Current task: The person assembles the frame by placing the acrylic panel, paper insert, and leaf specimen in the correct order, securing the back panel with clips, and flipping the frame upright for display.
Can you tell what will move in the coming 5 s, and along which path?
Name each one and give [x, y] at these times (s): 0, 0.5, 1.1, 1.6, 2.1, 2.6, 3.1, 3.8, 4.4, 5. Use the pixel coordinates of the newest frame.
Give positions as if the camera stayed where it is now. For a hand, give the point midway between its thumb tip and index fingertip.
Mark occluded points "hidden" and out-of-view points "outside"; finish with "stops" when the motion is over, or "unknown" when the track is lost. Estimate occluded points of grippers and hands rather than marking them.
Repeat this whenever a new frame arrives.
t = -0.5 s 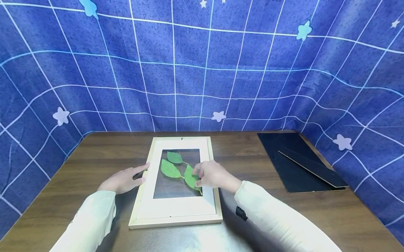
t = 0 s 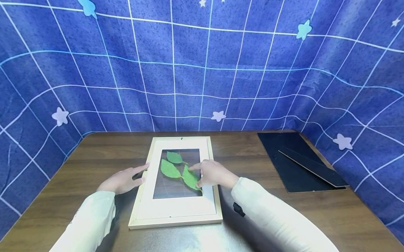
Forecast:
right hand: [189, 178] [182, 178] [177, 180] [180, 175] [187, 180] [186, 179] [190, 179] [192, 174] [189, 180] [186, 178]

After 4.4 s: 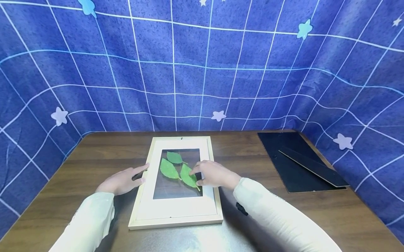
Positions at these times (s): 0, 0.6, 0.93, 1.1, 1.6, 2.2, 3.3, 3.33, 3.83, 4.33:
right hand: [189, 180] [186, 178] [187, 180] [187, 178] [191, 170] [212, 165] [273, 165] [275, 166] [299, 165] [316, 164]

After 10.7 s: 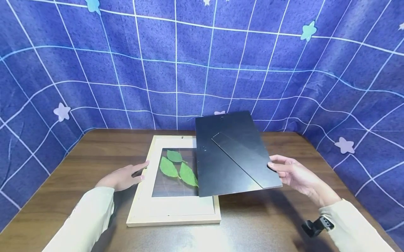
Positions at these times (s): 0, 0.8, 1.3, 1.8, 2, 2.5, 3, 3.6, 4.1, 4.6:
black back panel with stand: [234, 153] [196, 159] [182, 169] [180, 172] [178, 173] stops
right hand: [264, 164] [226, 171] [210, 178] [205, 181] [203, 182] [204, 186] [206, 190] [205, 184] [202, 181] [200, 183]

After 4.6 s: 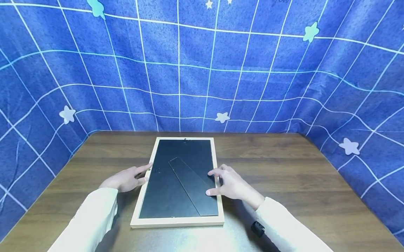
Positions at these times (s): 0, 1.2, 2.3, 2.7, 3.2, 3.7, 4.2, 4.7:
black back panel with stand: [182, 176] [184, 177] [200, 177] [205, 175] stops
light wooden picture frame: [182, 178] [184, 179] [200, 178] [205, 177] stops
left hand: [145, 171] [150, 176] [166, 175] [172, 174] [174, 172] [174, 171] [176, 170] [175, 180]
right hand: [203, 184] [209, 178] [225, 179] [230, 178] unknown

